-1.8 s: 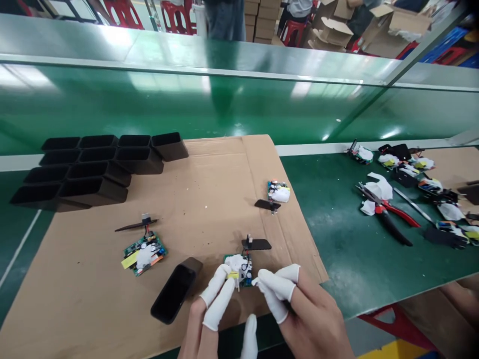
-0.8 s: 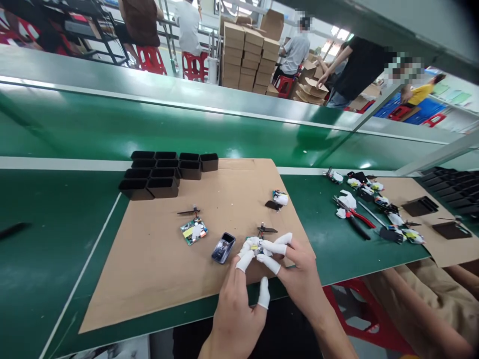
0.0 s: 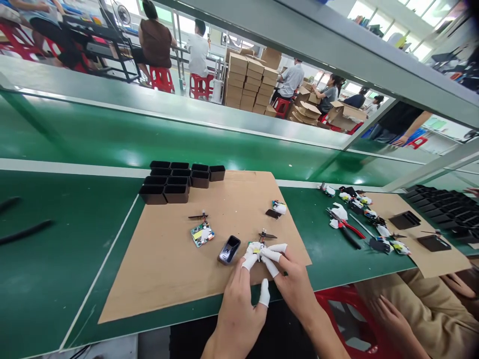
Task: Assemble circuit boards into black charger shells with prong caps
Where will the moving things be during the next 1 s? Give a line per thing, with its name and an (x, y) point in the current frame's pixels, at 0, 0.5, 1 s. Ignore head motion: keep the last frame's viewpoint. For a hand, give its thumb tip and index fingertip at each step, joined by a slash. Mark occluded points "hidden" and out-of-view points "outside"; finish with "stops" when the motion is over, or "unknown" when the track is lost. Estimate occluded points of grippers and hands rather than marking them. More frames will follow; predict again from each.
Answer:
circuit board with yellow tape and prong cap: (257, 250) (259, 250) (299, 289)
left hand: (255, 284)/(255, 259) (264, 276)/(257, 250) (293, 304)/(265, 282)
right hand: (268, 259)/(259, 251) (274, 262)/(266, 257) (332, 322)/(348, 322)

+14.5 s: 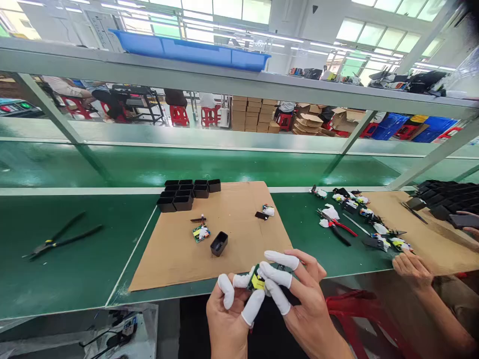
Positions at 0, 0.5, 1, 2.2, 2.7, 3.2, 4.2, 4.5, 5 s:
circuit board with yellow tape and prong cap: (259, 278) (258, 276) (256, 277) hidden (293, 72) (269, 69) (245, 64) (248, 64) (249, 63)
blue plastic tray: (191, 52) (191, 52) (191, 52) (191, 52) (191, 52) (191, 52) (154, 36) (146, 33) (153, 46)
left hand: (269, 293)/(231, 304) (261, 291)/(230, 308) (247, 281)/(238, 278) unknown
right hand: (275, 276)/(261, 263) (283, 284)/(268, 274) (270, 292)/(269, 270) unknown

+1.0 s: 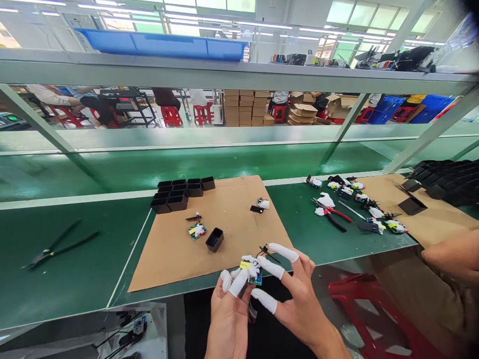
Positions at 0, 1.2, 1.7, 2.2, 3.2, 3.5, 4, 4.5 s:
circuit board with yellow tape and prong cap: (251, 269) hidden (271, 59) (250, 59) (225, 56) (227, 55) (228, 55) (232, 56)
blue plastic tray: (163, 45) (163, 45) (163, 45) (163, 45) (124, 33) (114, 30) (124, 44) (124, 44)

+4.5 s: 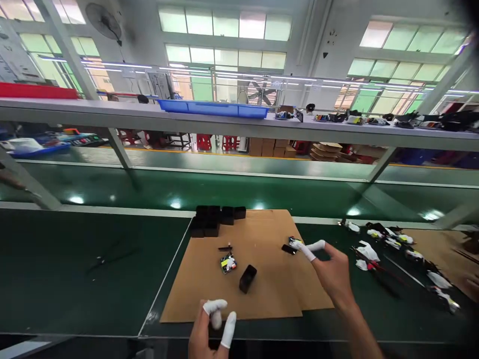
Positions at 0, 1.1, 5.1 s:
white-padded circuit board with prong cap: (294, 243) (293, 241) (287, 344)
black charger shell: (248, 278) (258, 276) outside
left hand: (235, 305)/(227, 296) (258, 282)/(249, 270) (247, 358)/(254, 326)
right hand: (303, 244)/(308, 251) (294, 249)/(296, 239) (286, 345)/(299, 301)

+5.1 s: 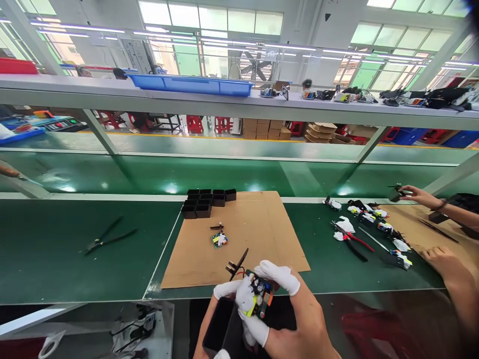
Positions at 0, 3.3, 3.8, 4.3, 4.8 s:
white-padded circuit board with prong cap: (253, 295) (242, 329) (247, 295) hidden hidden
black charger shell: (223, 329) (241, 346) (248, 328) (253, 319) (254, 303)
left hand: (227, 309)/(236, 287) (234, 344)/(250, 300) (225, 325)/(232, 284) outside/(233, 294) (245, 308)/(239, 287)
right hand: (256, 297)/(265, 264) (257, 340)/(256, 296) (255, 346)/(260, 300) (268, 353)/(263, 286) (265, 298)/(257, 282)

